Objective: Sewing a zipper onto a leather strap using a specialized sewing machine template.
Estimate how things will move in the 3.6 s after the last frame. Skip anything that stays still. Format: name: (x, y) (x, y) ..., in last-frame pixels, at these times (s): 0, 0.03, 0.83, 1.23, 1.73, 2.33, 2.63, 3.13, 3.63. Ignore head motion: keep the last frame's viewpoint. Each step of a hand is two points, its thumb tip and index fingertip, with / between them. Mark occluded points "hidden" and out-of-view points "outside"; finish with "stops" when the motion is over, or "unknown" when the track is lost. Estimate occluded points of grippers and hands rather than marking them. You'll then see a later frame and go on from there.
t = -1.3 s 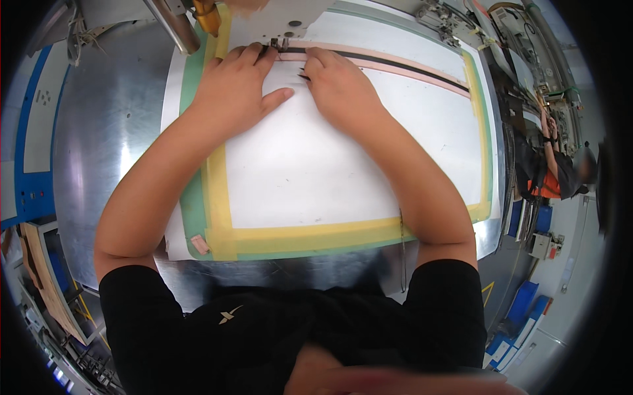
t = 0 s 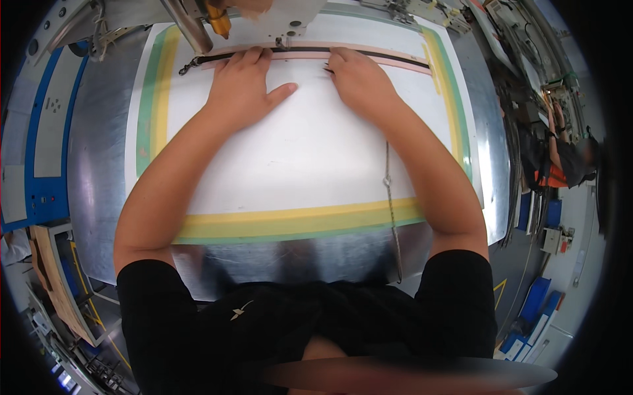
white template board with yellow and green tape: (305, 126) (302, 127) (271, 129) (244, 132) (231, 133) (218, 139) (214, 143) (201, 151) (209, 156)
pink leather strap with black zipper: (313, 50) (310, 51) (272, 52) (237, 58) (219, 61) (205, 66) (202, 69) (189, 75) (196, 74)
small thread snips on a chain: (329, 68) (328, 68) (351, 71) (347, 71) (329, 73) (322, 75) (318, 79) (311, 88) (321, 90)
left hand: (287, 86)/(263, 53) (289, 85)/(264, 53) (284, 88)/(263, 51) (278, 90)/(254, 53) (286, 90)/(262, 54) (293, 93)/(268, 57) (304, 94)/(278, 57) (301, 97)/(278, 60) (139, 99)/(127, 96)
right hand: (339, 71)/(336, 66) (336, 70)/(332, 65) (357, 76)/(354, 69) (349, 75)/(350, 66) (334, 74)/(335, 68) (326, 76)/(327, 73) (324, 82)/(323, 73) (318, 89)/(313, 85) (325, 94)/(318, 78)

